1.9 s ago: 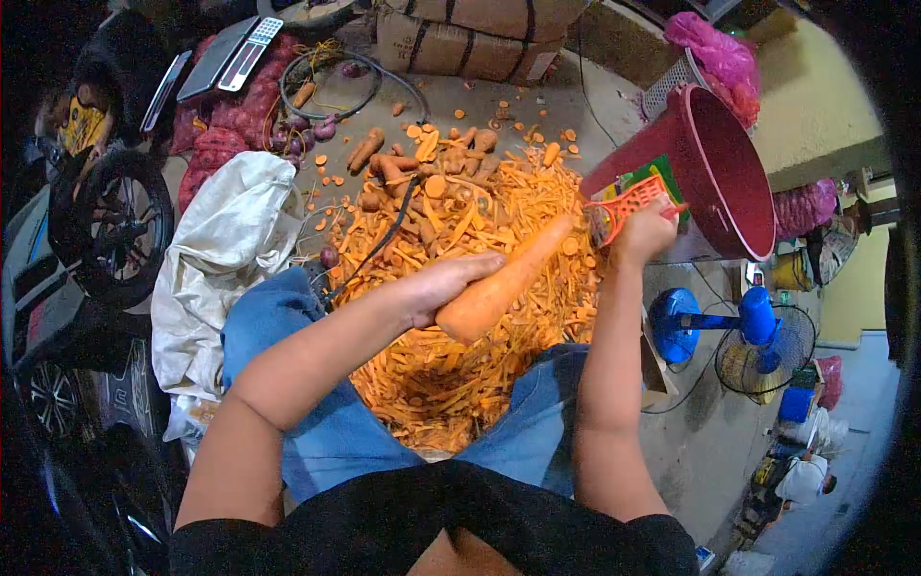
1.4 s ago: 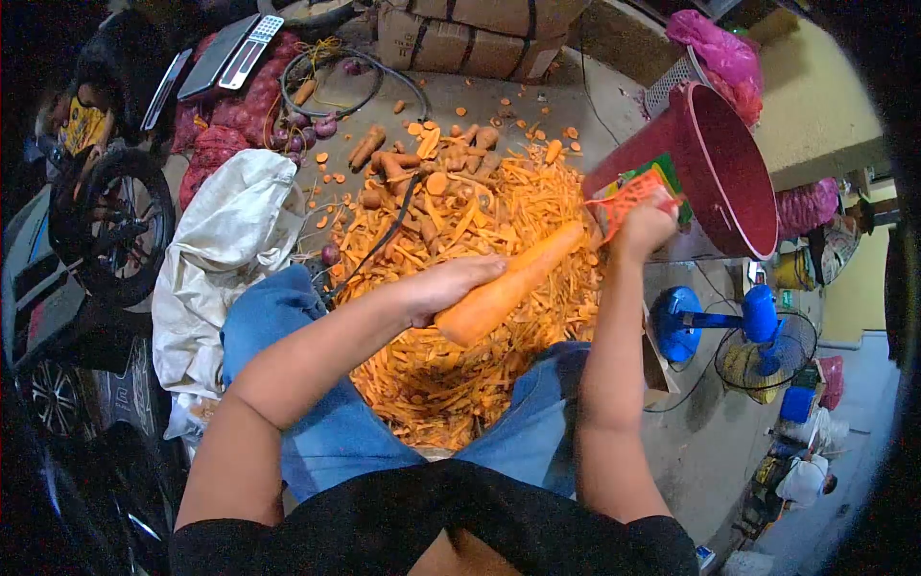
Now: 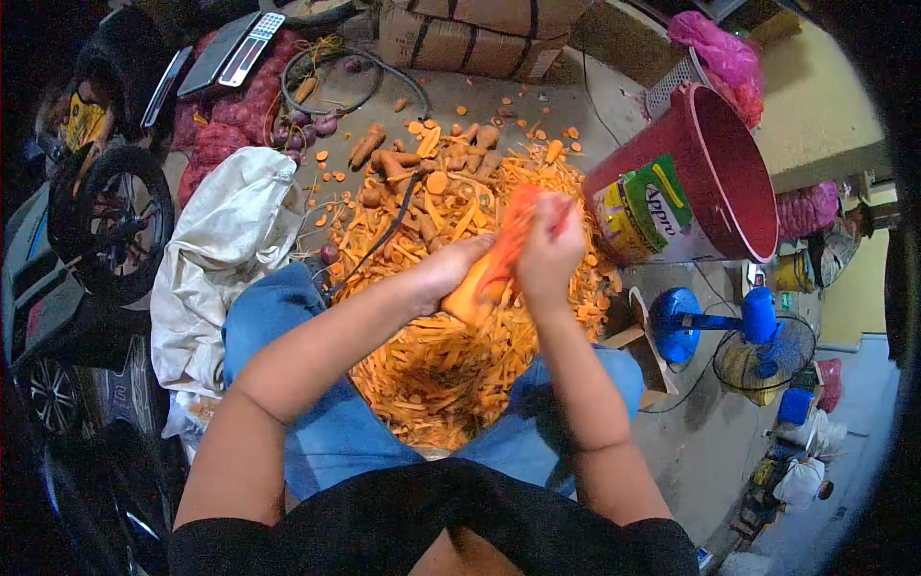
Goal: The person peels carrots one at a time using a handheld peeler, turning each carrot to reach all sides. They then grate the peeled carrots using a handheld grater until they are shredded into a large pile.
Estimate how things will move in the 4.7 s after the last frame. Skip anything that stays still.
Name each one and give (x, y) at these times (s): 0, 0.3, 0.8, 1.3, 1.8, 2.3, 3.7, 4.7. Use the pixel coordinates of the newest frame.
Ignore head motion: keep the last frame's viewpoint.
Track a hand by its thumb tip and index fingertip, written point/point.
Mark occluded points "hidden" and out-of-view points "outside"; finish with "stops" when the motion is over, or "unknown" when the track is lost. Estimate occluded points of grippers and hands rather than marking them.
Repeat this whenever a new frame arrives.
large carrot: (475, 292) (488, 257) (495, 272) (488, 264) (483, 254) (478, 268) (477, 262) (489, 267)
orange plastic peeler-grater: (509, 242) (597, 202) (579, 203) (639, 225) (696, 229) (589, 192) (565, 203) (613, 194)
red-handled knife: (560, 219) (657, 204) (640, 196) (710, 233) (726, 259) (649, 191) (626, 188) (667, 199)
left hand: (493, 235)/(513, 251) (484, 239)/(504, 255) (497, 248)/(516, 261) (488, 238)/(504, 258) (481, 232)/(497, 249) (479, 238)/(493, 258) (474, 241)/(494, 260) (486, 240)/(503, 244)
right hand: (554, 196)/(548, 203) (633, 184)/(621, 189) (618, 182)/(610, 186) (684, 206)/(674, 201) (724, 229)/(714, 220) (622, 174)/(616, 175) (592, 177)/(584, 182) (644, 180)/(637, 181)

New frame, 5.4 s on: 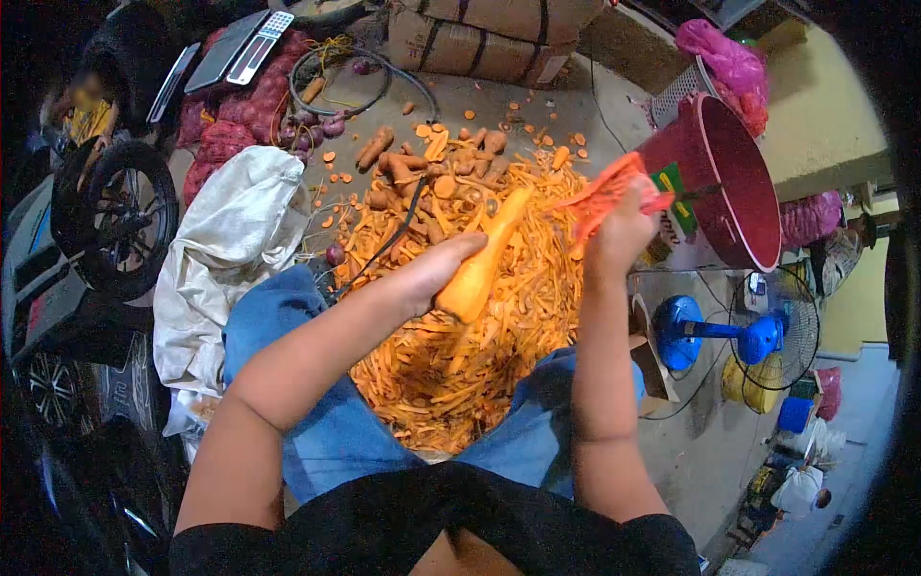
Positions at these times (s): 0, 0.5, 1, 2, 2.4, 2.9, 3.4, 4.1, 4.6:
large carrot: (484, 259) (501, 284) (486, 287) (474, 283) (489, 278) (496, 287) (506, 294) (472, 243) (473, 219)
orange plastic peeler-grater: (603, 196) (626, 208) (564, 210) (485, 262) (607, 202) (630, 204) (629, 200) (543, 252) (553, 247)
red-handled knife: (671, 199) (673, 214) (616, 198) (537, 228) (674, 197) (680, 208) (673, 204) (599, 197) (572, 211)
left hand: (480, 237)/(495, 250) (496, 256)/(513, 276) (492, 252)/(505, 273) (483, 238)/(509, 256) (494, 251)/(509, 269) (500, 251)/(516, 268) (502, 266)/(518, 278) (479, 267)/(480, 230) (470, 239)/(461, 212)
right hand: (634, 178)/(627, 179) (662, 199)/(652, 206) (601, 185)/(596, 194) (517, 219)/(517, 220) (643, 186)/(631, 187) (658, 188)/(649, 194) (667, 186)/(657, 192) (556, 204)/(546, 204) (560, 218)/(557, 216)

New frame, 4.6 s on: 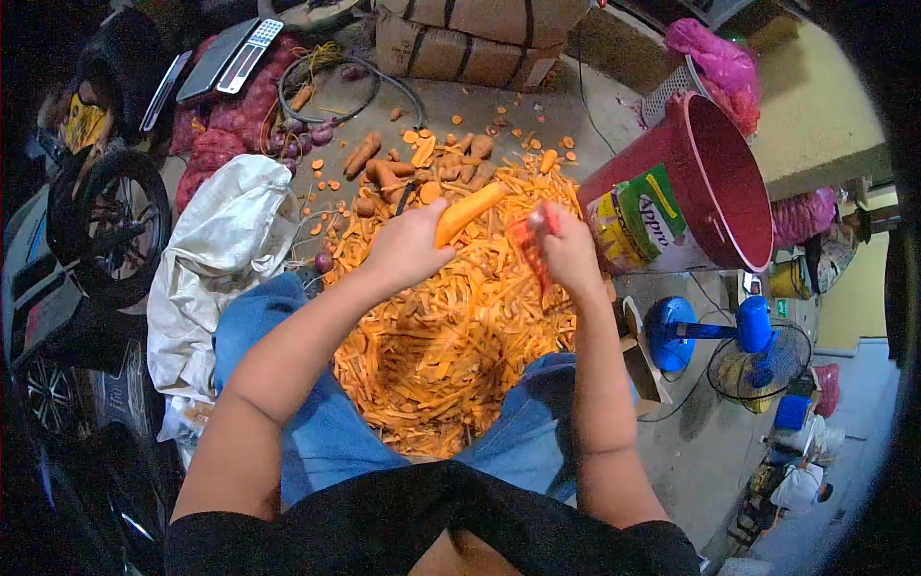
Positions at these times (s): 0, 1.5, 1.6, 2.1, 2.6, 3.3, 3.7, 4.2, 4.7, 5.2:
large carrot: (449, 226) (431, 219) (432, 224) (438, 220) (463, 260) (465, 215) (470, 230) (495, 339) (460, 275) (435, 343)
orange plastic peeler-grater: (531, 252) (473, 295) (465, 314) (431, 304) (489, 281) (497, 264) (499, 272) (502, 270) (498, 235) (696, 268)
red-handled knife: (550, 216) (466, 226) (463, 249) (471, 219) (532, 191) (502, 236) (502, 247) (504, 232) (519, 220) (754, 268)
left hand: (447, 246)/(438, 220) (449, 228)/(445, 174) (451, 225)/(446, 175) (447, 195)/(437, 153) (442, 297)/(465, 255) (452, 245)/(457, 210) (457, 267)/(464, 231) (470, 336)/(503, 303) (435, 296)/(457, 265) (412, 335)/(417, 330)
right hand: (537, 224)/(535, 221) (461, 254)/(450, 251) (446, 268)/(436, 266) (444, 248)/(415, 243) (502, 209)/(495, 214) (504, 248)/(510, 242) (489, 258)/(505, 250) (485, 239)/(480, 242) (508, 223)/(505, 222) (729, 253)/(722, 247)

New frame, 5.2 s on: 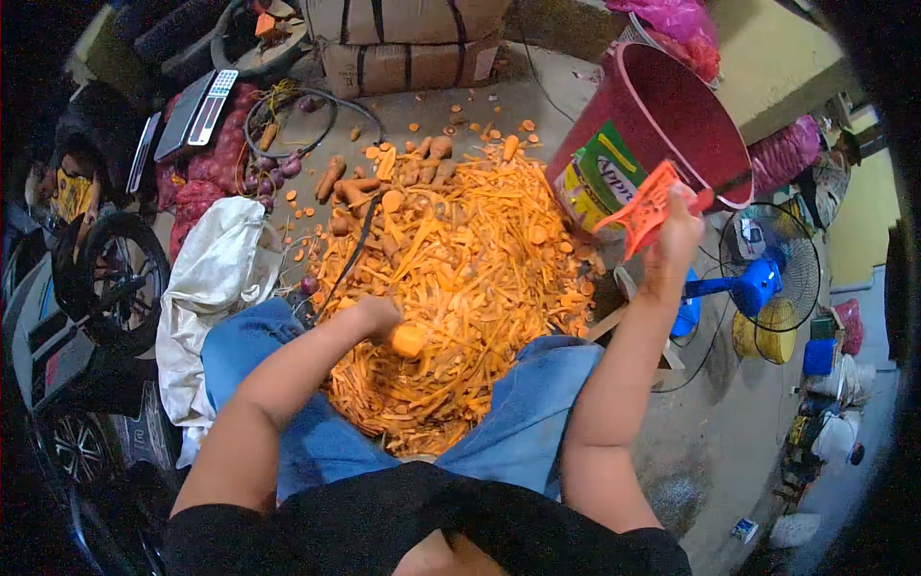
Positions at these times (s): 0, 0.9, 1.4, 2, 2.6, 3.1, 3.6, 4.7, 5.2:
orange plastic peeler-grater: (645, 209) (647, 212) (552, 178) (533, 174) (528, 171) (489, 186) (513, 182) (467, 184) (448, 195)
red-handled knife: (712, 193) (710, 196) (600, 134) (565, 134) (563, 133) (539, 154) (561, 167) (527, 154) (511, 158)
small carrot: hidden hidden hidden (375, 195) (373, 163) (446, 205) (430, 276) (413, 263) (414, 258)
left hand: (380, 334)/(385, 329) (365, 163)/(355, 159) (345, 234)/(343, 239) (384, 186)/(381, 180) (360, 144)/(373, 147) (441, 171)/(466, 180) (427, 240)/(450, 254) (413, 225)/(438, 240) (410, 222)/(437, 237)
right hand: (678, 184)/(671, 180) (676, 184)/(669, 180) (566, 139)/(562, 143) (544, 139)/(543, 141) (542, 134)/(539, 138) (514, 148)/(504, 164) (542, 156)/(532, 168) (499, 144)/(484, 156) (478, 155)/(469, 172)

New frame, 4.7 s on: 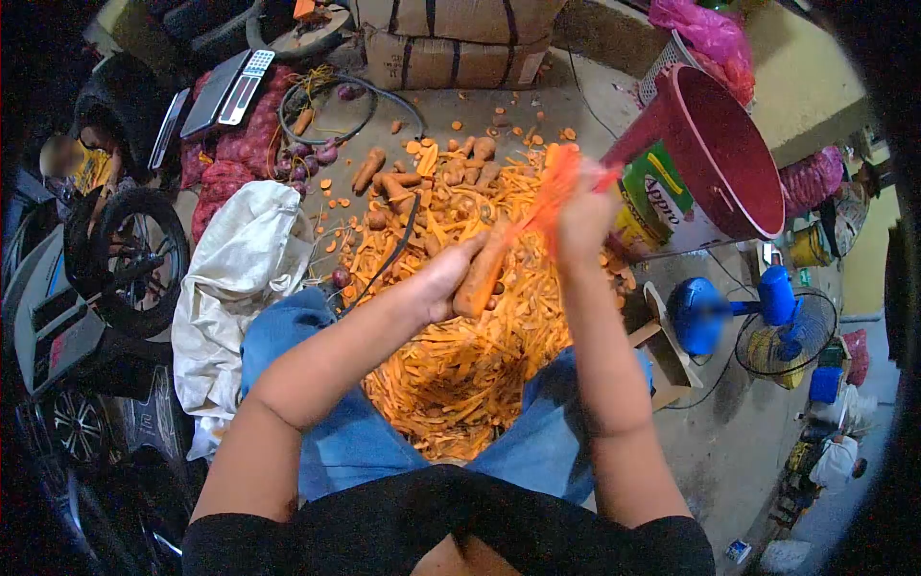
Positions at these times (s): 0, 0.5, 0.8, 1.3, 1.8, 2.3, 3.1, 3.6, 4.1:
orange plastic peeler-grater: (550, 197) (532, 207) (577, 184) (588, 183) (591, 179) (576, 183) (496, 235) (509, 233) (538, 214)
red-handled knife: (612, 176) (599, 178) (625, 173) (638, 173) (640, 174) (630, 171) (565, 194) (584, 189) (617, 175)
small carrot: (484, 271) (482, 265) (496, 279) (500, 289) (501, 290) (502, 277) (478, 275) (479, 271) (484, 259)
left hand: (487, 232)/(510, 250) (481, 228)/(508, 245) (497, 239)/(519, 261) (505, 245)/(526, 269) (501, 246)/(521, 265) (501, 239)/(522, 263) (478, 219)/(509, 235) (483, 224)/(510, 237) (488, 223)/(514, 242)
right hand: (586, 161)/(568, 171) (567, 171)/(555, 186) (610, 161)/(596, 168) (613, 155)/(601, 167) (627, 160)/(610, 170) (604, 156)/(595, 165) (538, 180)/(529, 191) (552, 177)/(543, 181) (576, 169)/(563, 190)

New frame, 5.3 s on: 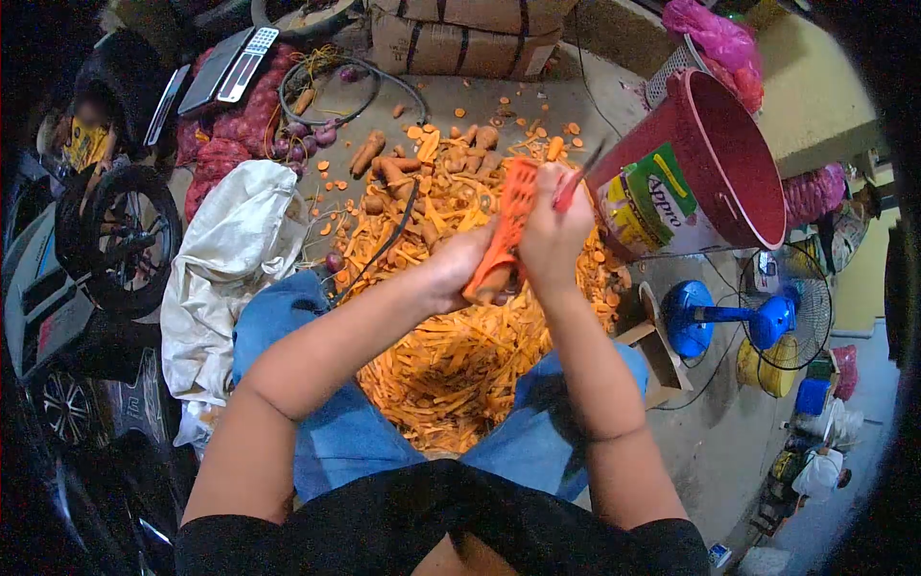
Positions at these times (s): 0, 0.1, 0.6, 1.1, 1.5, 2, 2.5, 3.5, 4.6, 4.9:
orange plastic peeler-grater: (504, 228) (563, 191) (542, 194) (559, 190) (549, 233) (518, 261) (494, 271) (501, 246) (523, 264) (690, 206)
red-handled knife: (577, 177) (625, 171) (607, 171) (620, 169) (571, 182) (517, 201) (514, 166) (515, 197) (540, 183) (757, 219)
small carrot: (491, 282) (494, 278) (490, 275) (496, 277) (480, 206) (473, 214) (492, 207) (469, 178) (476, 220) (733, 142)
left hand: (494, 214)/(520, 238) (506, 224)/(526, 254) (499, 223)/(518, 251) (508, 234)/(527, 263) (495, 225)/(487, 212) (492, 250)/(482, 213) (487, 234)/(492, 197) (456, 204)/(461, 174) (454, 235)/(464, 194) (444, 230)/(445, 195)
right hand: (549, 169)/(542, 192) (600, 149)/(588, 167) (592, 151)/(576, 159) (598, 149)/(584, 161) (558, 173)/(558, 186) (507, 218)/(508, 216) (484, 196)/(472, 203) (508, 213)/(511, 214) (511, 209)/(507, 213) (732, 184)/(709, 163)

